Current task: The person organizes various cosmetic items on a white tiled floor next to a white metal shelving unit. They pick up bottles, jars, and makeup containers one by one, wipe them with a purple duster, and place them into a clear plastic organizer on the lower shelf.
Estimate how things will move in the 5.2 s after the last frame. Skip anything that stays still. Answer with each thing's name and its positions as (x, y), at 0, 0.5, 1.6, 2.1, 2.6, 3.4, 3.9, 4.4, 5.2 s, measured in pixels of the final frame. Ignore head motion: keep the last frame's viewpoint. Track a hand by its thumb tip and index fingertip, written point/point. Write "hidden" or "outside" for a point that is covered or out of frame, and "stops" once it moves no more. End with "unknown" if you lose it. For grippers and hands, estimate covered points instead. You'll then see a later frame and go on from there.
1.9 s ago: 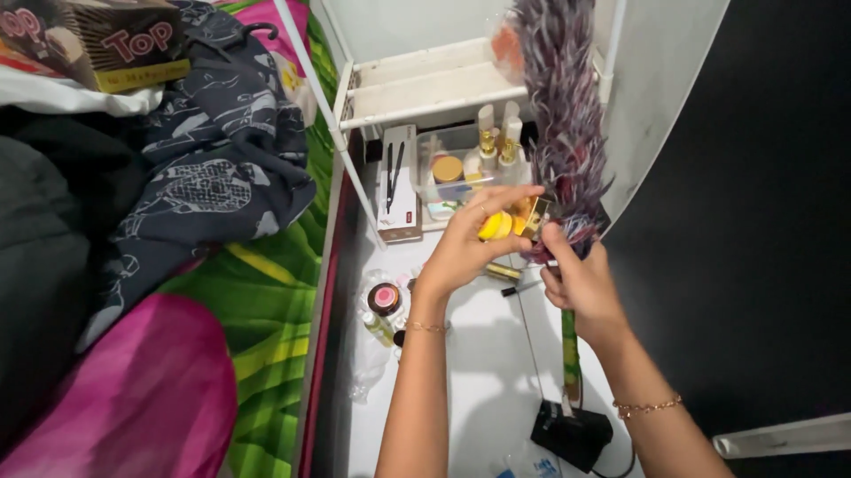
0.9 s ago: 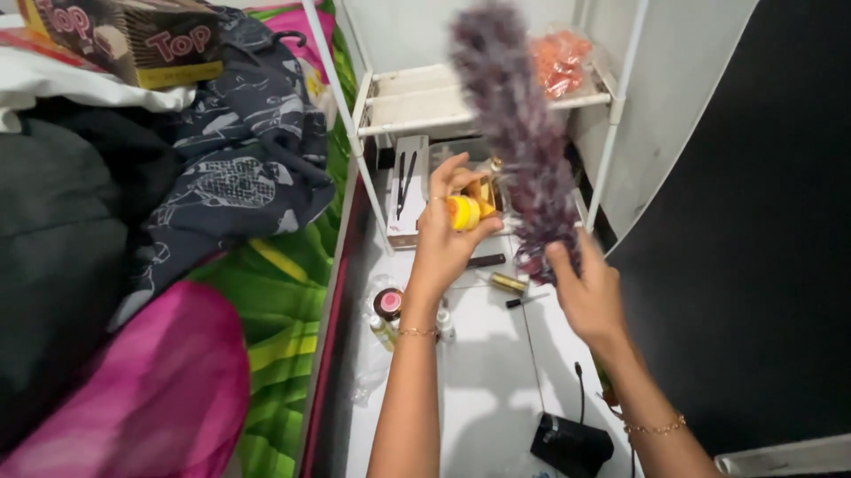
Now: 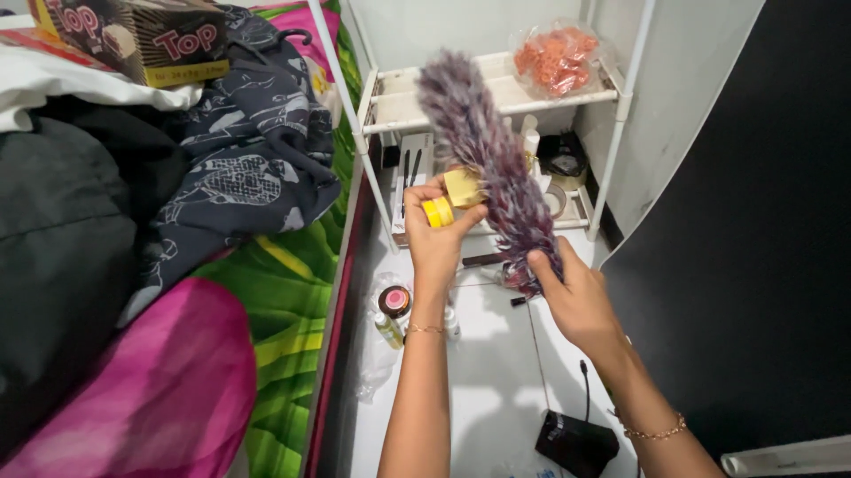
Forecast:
purple feather duster: (492, 166) (493, 148) (580, 146) (586, 185) (587, 192) (583, 181) stops
small yellow jar: (437, 211) (451, 223) (451, 226) hidden hidden hidden hidden hidden (536, 165)
bottle with square gold cap: (463, 187) (480, 201) (471, 197) (474, 182) (490, 155) (495, 176) stops
left hand: (489, 207)/(440, 195) (502, 222)/(454, 207) (463, 197)/(462, 204) (485, 196)/(462, 184) (490, 178)/(481, 156) (485, 188)/(476, 182) (461, 188)/(453, 171) (460, 165)/(444, 169) (534, 170)/(524, 164)
right hand: (532, 252)/(535, 253) (529, 229)/(546, 221) (596, 224)/(604, 234) (596, 245)/(604, 247) (603, 258)/(601, 263) (597, 243)/(595, 256) (596, 240)/(595, 256) (599, 237)/(597, 252) (605, 244)/(610, 250)

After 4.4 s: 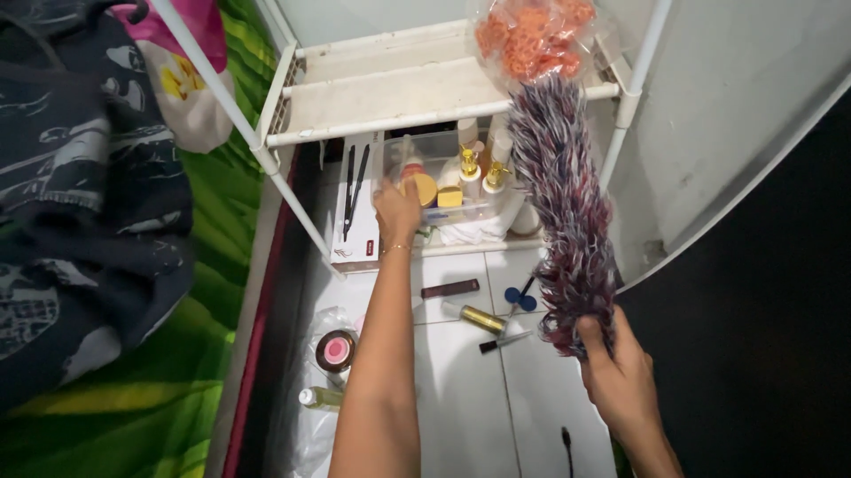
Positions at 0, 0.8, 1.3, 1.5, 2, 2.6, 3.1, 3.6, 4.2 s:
purple feather duster: (566, 215) (570, 222) (550, 222) (522, 224) (526, 248) (564, 250) (563, 250) (566, 247) (577, 217)
small yellow jar: hidden (497, 212) (504, 226) (480, 216) (511, 271) (440, 206) (452, 190) stops
left hand: (408, 178)/(389, 180) (496, 217)/(485, 196) (506, 235)/(494, 193) (491, 222)/(474, 185) (518, 263)/(481, 231) (437, 210)/(429, 200) (440, 186)/(446, 177) (437, 184)/(442, 180) (376, 315)/(398, 292)
right hand: (586, 312)/(583, 319) (595, 329)/(599, 322) (587, 322)/(601, 328) (565, 341)/(566, 319) (568, 344)/(573, 320) (582, 327)/(588, 332) (582, 323)/(587, 326) (582, 323)/(584, 329) (563, 317)/(560, 328)

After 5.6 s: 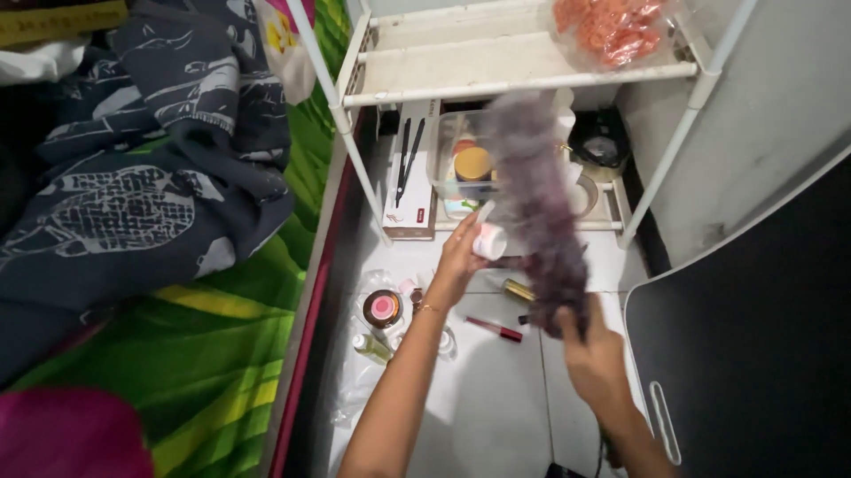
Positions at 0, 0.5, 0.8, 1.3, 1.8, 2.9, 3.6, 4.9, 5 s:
purple feather duster: (539, 212) (551, 223) (533, 244) (480, 262) (566, 253) (552, 249) (612, 219) (610, 208) (609, 206)
pink and white tube: (488, 236) (523, 224) (494, 219) (456, 200) (426, 185) (449, 149) (442, 146) (427, 137) (431, 123)
left hand: (479, 227)/(482, 211) (514, 200)/(529, 196) (468, 197)/(499, 188) (430, 188)/(449, 180) (409, 174)/(411, 166) (446, 165)/(443, 164) (438, 176)/(439, 162) (443, 163)/(436, 158) (428, 142)/(433, 139)
right hand: (565, 309)/(571, 302) (572, 328)/(580, 317) (556, 344)/(572, 327) (540, 361)/(553, 334) (585, 330)/(587, 329) (583, 334)/(597, 324) (617, 308)/(613, 324) (618, 302)/(615, 308) (616, 302)/(615, 301)

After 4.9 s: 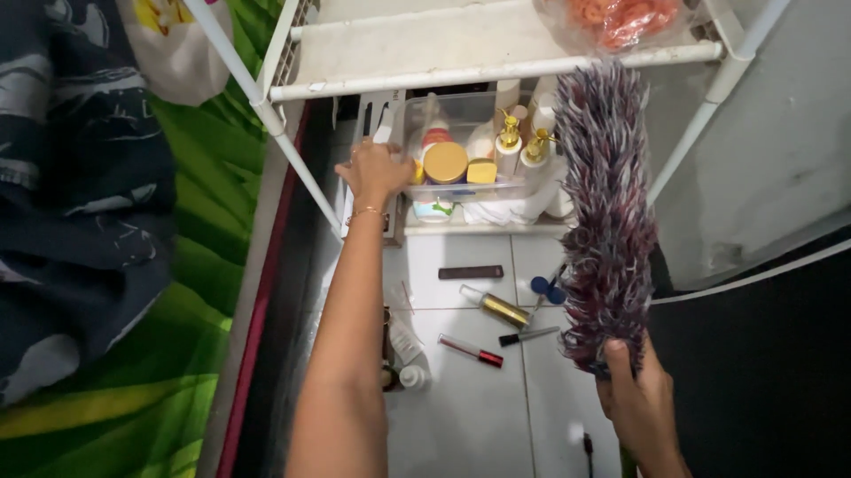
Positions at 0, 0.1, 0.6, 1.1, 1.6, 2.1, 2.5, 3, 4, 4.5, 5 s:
purple feather duster: (605, 219) (604, 217) (601, 213) (606, 211) (596, 213) (591, 211) (539, 224) (479, 256) (543, 252) (534, 267) (535, 267)
white bottle with blue logo: (412, 377) (412, 377) (412, 377) (412, 377) (412, 377) (412, 377) (414, 349) (417, 309) (499, 277) (475, 268) (383, 124)
left hand: (408, 158)/(401, 151) (387, 136)/(394, 130) (388, 172)/(398, 163) (401, 159)/(416, 148) (418, 175)/(422, 142) (383, 225)/(397, 222) (414, 381)/(429, 352) (438, 311)/(429, 276) (448, 234)/(489, 219) (490, 214)/(473, 215) (404, 124)/(390, 106)
right hand: (614, 336)/(609, 336) (612, 338)/(609, 330) (612, 338)/(612, 315) (621, 344)/(620, 318) (613, 345)/(614, 326) (606, 345)/(602, 335) (556, 337)/(552, 361) (502, 377)/(507, 389) (552, 369)/(565, 341) (556, 371)/(562, 368) (559, 359)/(562, 359)

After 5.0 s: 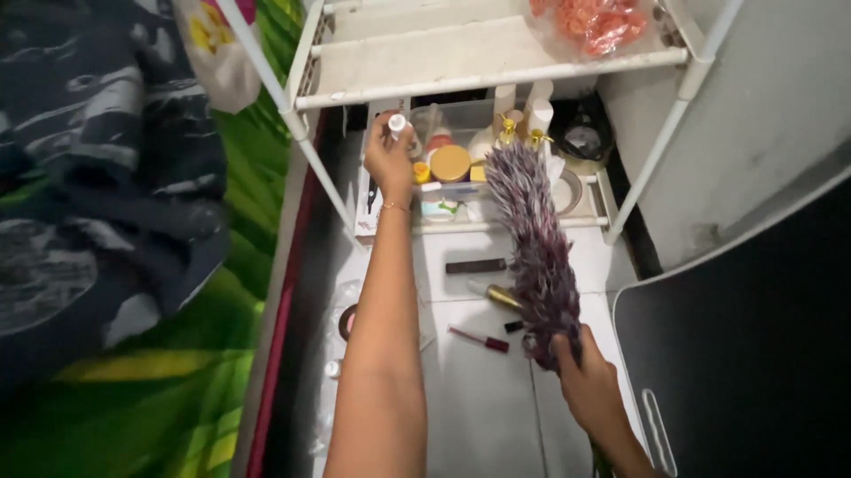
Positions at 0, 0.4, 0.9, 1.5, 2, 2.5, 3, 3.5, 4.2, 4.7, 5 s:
purple feather duster: (536, 255) (548, 253) (547, 246) (497, 243) (475, 248) (501, 253) (494, 267) (488, 226) (551, 236) (519, 274) (520, 292)
white bottle with blue logo: (396, 127) (409, 148) stops
round brown compact with pink center: (350, 323) (350, 323) (350, 323) (350, 323) (361, 289) (471, 257) (461, 249) (456, 229) (448, 198) (449, 120) (465, 128)
left hand: (413, 130)/(400, 114) (410, 153)/(406, 139) (405, 142)/(388, 126) (390, 324)/(362, 292) (387, 291)/(362, 275) (480, 218)/(486, 208) (462, 202)/(492, 197) (457, 233)/(452, 194) (479, 207)/(454, 180) (472, 136)/(442, 130) (482, 146)/(474, 129)
right hand: (560, 337)/(564, 340) (571, 335)/(574, 338) (572, 327)/(576, 329) (527, 336)/(526, 339) (505, 339)/(504, 337) (499, 353)/(493, 363) (495, 374)/(513, 349) (532, 337)/(538, 302) (571, 322)/(568, 322) (550, 350)/(554, 351) (552, 368)/(554, 365)

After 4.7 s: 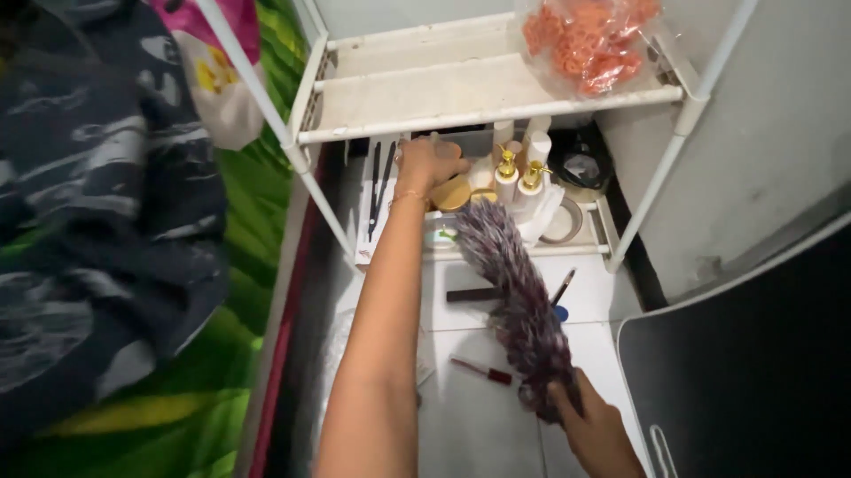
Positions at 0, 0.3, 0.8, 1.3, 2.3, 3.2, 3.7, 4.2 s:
purple feather duster: (519, 305) (520, 323) (523, 330) (530, 316) (541, 304) (551, 294) (615, 242) (595, 263)
round brown compact with pink center: (445, 151) (462, 158) (476, 160) (477, 177) (475, 180) stops
dark brown rectangular lipstick case: (472, 295) (472, 295) (472, 295) (472, 295) (472, 295) (472, 295) (472, 295) (483, 262)
left hand: (469, 166)/(438, 159) (479, 174)/(471, 158) (475, 170)/(467, 153) (479, 173)/(466, 151) (456, 177)/(455, 157) (455, 174)/(452, 156) (469, 279)/(488, 262) (479, 277)/(479, 270)
right hand: (552, 385)/(556, 385) (555, 404)/(556, 399) (556, 409)/(558, 406) (566, 395)/(570, 388) (573, 380)/(584, 369) (584, 376)/(598, 363) (610, 335)/(609, 360) (595, 358)/(594, 372)

